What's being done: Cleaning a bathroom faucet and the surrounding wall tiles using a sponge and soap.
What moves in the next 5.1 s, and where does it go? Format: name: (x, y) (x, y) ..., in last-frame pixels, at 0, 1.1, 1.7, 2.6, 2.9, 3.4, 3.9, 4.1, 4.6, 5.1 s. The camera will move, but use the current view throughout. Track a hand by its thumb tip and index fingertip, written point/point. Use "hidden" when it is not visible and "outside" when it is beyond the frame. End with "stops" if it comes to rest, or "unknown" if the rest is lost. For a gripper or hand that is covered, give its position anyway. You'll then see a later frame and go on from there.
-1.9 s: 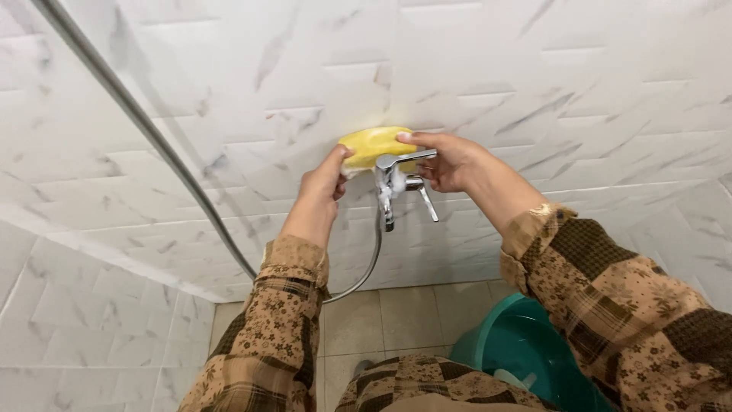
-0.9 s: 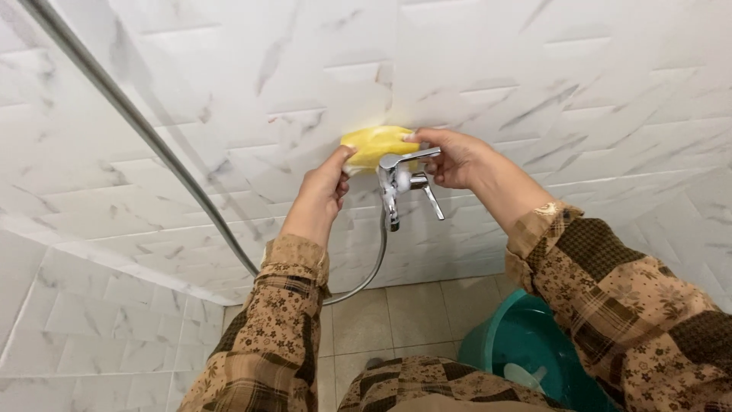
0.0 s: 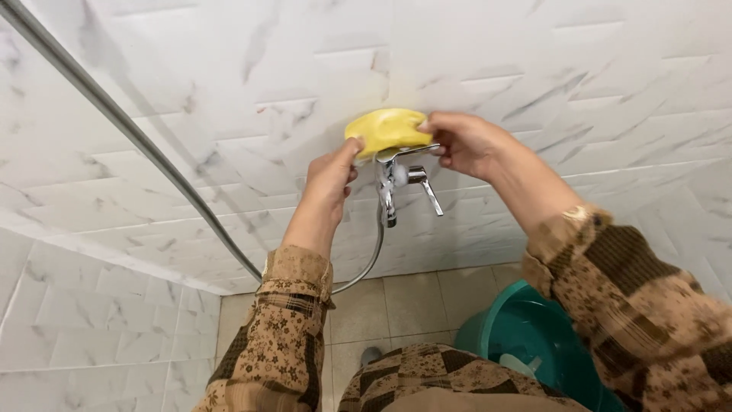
yellow sponge: (388, 130) (353, 139) (335, 183) (331, 158) (340, 187) (343, 184) (356, 212) (376, 200) (406, 142) (409, 167)
left hand: (359, 142)/(360, 159) (354, 158)/(332, 148) (338, 189)/(319, 173) (331, 157)/(326, 156) (343, 186)/(337, 186) (344, 182)/(336, 177) (351, 212)/(351, 190) (377, 210)/(361, 170) (345, 191)/(332, 174) (340, 194)/(330, 182)
right hand: (422, 125)/(426, 128) (408, 130)/(409, 128) (423, 156)/(420, 157) (424, 159)/(422, 161) (423, 159)/(423, 162) (425, 163)/(422, 165) (396, 184)/(389, 174) (384, 214)/(377, 186) (410, 142)/(424, 133) (420, 171)/(414, 157)

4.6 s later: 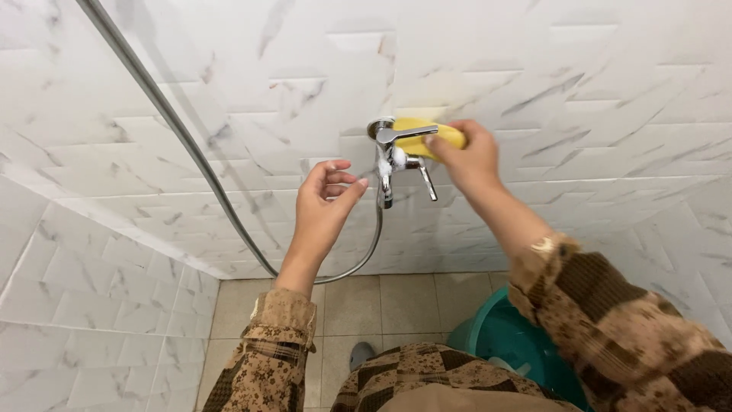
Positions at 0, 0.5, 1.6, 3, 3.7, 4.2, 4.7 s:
yellow sponge: (426, 138) (427, 164) (436, 147) (398, 171) (415, 170) (423, 153) (394, 173)
left hand: (363, 183)/(350, 166) (356, 186)/(347, 174) (360, 170)/(362, 162) (379, 171)/(385, 177) (395, 166)/(401, 174) (388, 171)/(400, 176) (376, 185)/(386, 190)
right hand: (430, 139)/(444, 131) (438, 168)/(432, 154) (440, 146)/(438, 143) (440, 168)/(438, 175) (457, 164)/(453, 170) (450, 144)/(453, 144) (429, 165)/(438, 158)

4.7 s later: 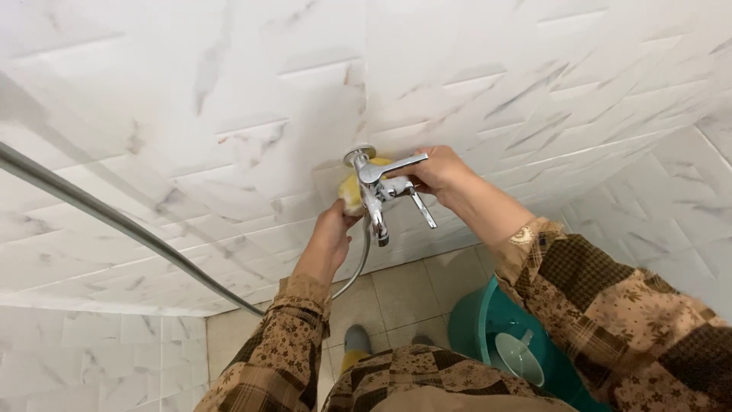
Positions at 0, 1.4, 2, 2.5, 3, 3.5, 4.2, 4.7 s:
yellow sponge: (359, 185) (381, 177) (378, 170) (371, 173) (409, 153) (415, 151) (436, 126) (323, 141)
left hand: (343, 200)/(355, 202) (367, 178)/(375, 181) (361, 169)/(369, 172) (349, 171)/(356, 172) (355, 184)/(366, 186) (340, 184)/(352, 184) (325, 180)/(334, 177) (329, 141)/(308, 138)
right hand: (391, 173)/(400, 165) (421, 172)/(421, 182) (422, 175)/(418, 182) (410, 171)/(414, 179) (432, 142)/(428, 145) (430, 142)/(437, 139) (484, 110)/(469, 110) (427, 136)/(424, 145)

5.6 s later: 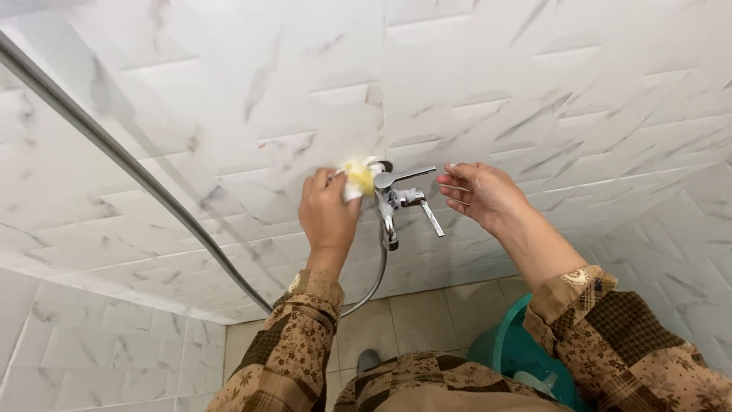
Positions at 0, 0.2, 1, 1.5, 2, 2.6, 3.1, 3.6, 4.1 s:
yellow sponge: (357, 180) (366, 162) (351, 171) (328, 211) (347, 195) (354, 182) (332, 136) (391, 147) (412, 161)
left hand: (354, 191)/(346, 175) (367, 175)/(357, 162) (348, 184)/(339, 165) (337, 215)/(320, 204) (345, 204)/(335, 186) (356, 194)/(344, 175) (333, 134)/(316, 131) (315, 161)/(330, 166) (343, 185)/(351, 190)
right hand: (453, 166)/(451, 170) (449, 167)/(449, 172) (446, 165)/(446, 170) (444, 165)/(446, 171) (442, 168)/(443, 173) (446, 170)/(445, 176) (364, 168)/(373, 138) (424, 155)/(401, 138) (440, 186)/(443, 181)

